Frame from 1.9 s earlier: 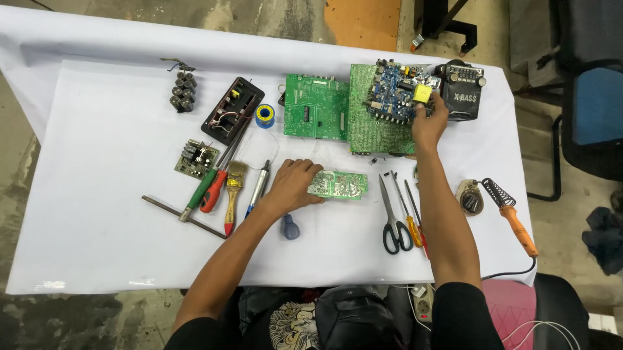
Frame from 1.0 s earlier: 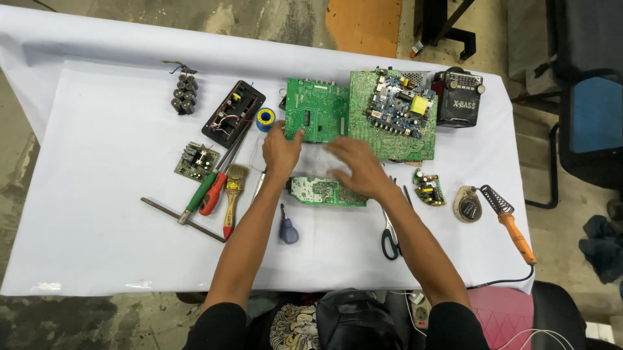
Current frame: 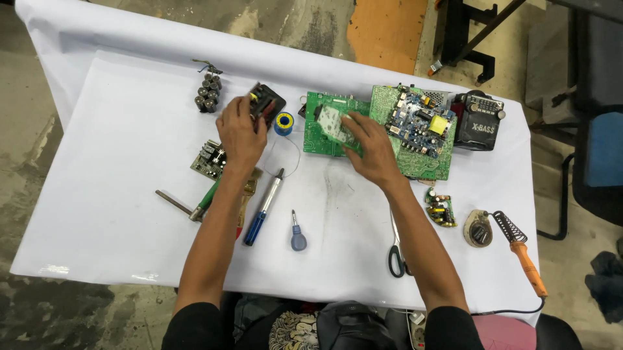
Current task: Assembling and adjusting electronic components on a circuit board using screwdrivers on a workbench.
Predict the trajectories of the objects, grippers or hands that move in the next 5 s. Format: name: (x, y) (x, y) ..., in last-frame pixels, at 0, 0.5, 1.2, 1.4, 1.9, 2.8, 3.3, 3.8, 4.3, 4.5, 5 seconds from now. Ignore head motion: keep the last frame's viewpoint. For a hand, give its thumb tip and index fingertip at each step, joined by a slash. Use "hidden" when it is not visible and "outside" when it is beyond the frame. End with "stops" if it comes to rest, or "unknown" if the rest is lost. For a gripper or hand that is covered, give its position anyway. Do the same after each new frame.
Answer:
narrow green circuit board: (343, 130) (331, 111) (336, 113) stops
black panel with red circuit board: (256, 110) (256, 113) (260, 113) (289, 122) (279, 127) (282, 130) (357, 193) (353, 204) (349, 206) (340, 192) (344, 189)
left hand: (260, 119)/(248, 97) (263, 127)/(243, 108) (275, 132)/(253, 117) (294, 143)/(279, 122) (246, 119)/(232, 103) (240, 115)/(232, 97) (333, 189)/(324, 176) (331, 219)/(318, 196) (332, 222)/(342, 188) (328, 211)/(331, 175) (332, 206)/(331, 179)
right hand: (345, 147)/(342, 118) (328, 130)/(324, 97) (315, 144)/(320, 120) (305, 140)/(315, 120) (303, 118)/(315, 112) (313, 129)/(319, 114) (379, 195)/(368, 169) (359, 206)/(349, 181) (366, 225)/(366, 200) (362, 209)/(358, 183) (422, 239)/(427, 227)

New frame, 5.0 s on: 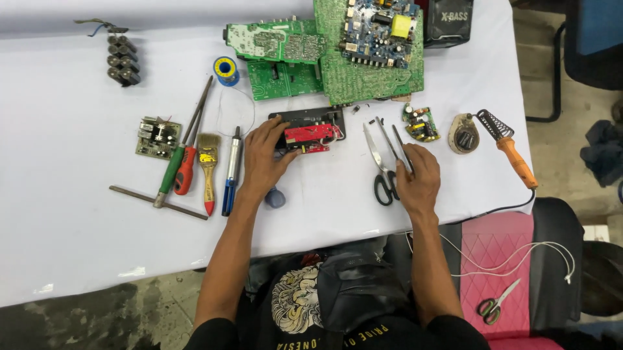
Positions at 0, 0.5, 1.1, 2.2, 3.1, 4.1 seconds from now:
long red-handled screwdriver: (407, 158) (411, 166) (409, 161) (398, 172) (383, 178) (261, 168)
blue and silver desoldering pump: (232, 172) (232, 172) (232, 172) (232, 172) (244, 181) (208, 207)
left hand: (299, 152)/(289, 123) (302, 154)/(282, 116) (274, 149)/(262, 132) (237, 193)/(220, 188) (239, 183)/(233, 181) (198, 217)/(188, 215)
right hand: (402, 161)/(405, 146) (414, 179)/(420, 170) (417, 181)/(423, 176) (411, 176)/(410, 170) (404, 186)/(388, 168) (258, 186)/(253, 183)

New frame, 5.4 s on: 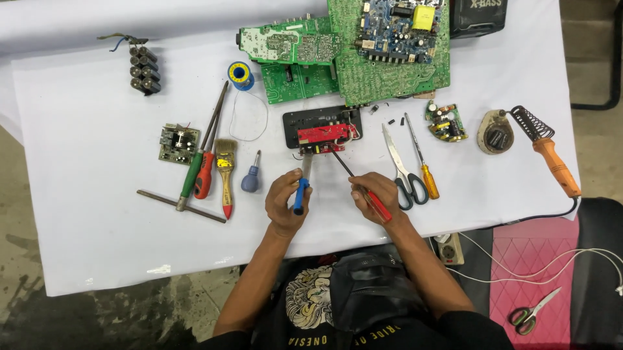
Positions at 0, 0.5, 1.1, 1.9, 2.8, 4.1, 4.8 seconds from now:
blue and silver desoldering pump: (304, 182) (302, 172) (286, 154) (292, 162) (298, 168) stops
left hand: (310, 186)/(299, 185) (309, 175)/(303, 168) (299, 149)/(288, 144) (306, 154)/(294, 153) (312, 157)/(300, 160) (309, 154)/(298, 154) (312, 154)/(299, 154)
right hand: (352, 190)/(349, 181) (342, 179)/(341, 173) (350, 173)/(351, 166) (354, 174)/(355, 174) (344, 178)/(347, 176) (337, 180)/(340, 173) (335, 183)/(339, 174)

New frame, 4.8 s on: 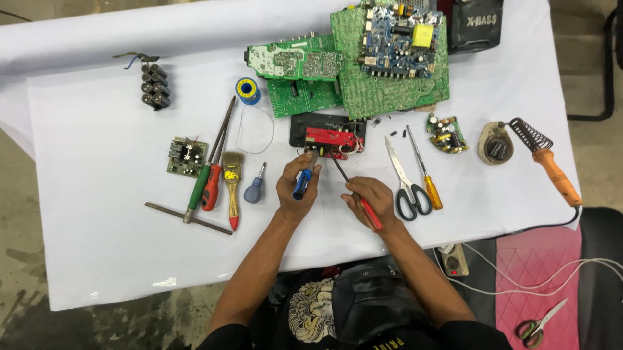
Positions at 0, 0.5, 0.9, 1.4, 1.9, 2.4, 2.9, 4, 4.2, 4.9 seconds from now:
right hand: (342, 194)/(346, 185) (340, 194)/(342, 187) (341, 193)/(343, 187) (344, 191)/(346, 186) (343, 192)/(345, 187) (344, 195)/(347, 188) (343, 194)/(346, 188) (345, 192)/(348, 188) (351, 196)/(352, 193) (356, 187)/(357, 185)

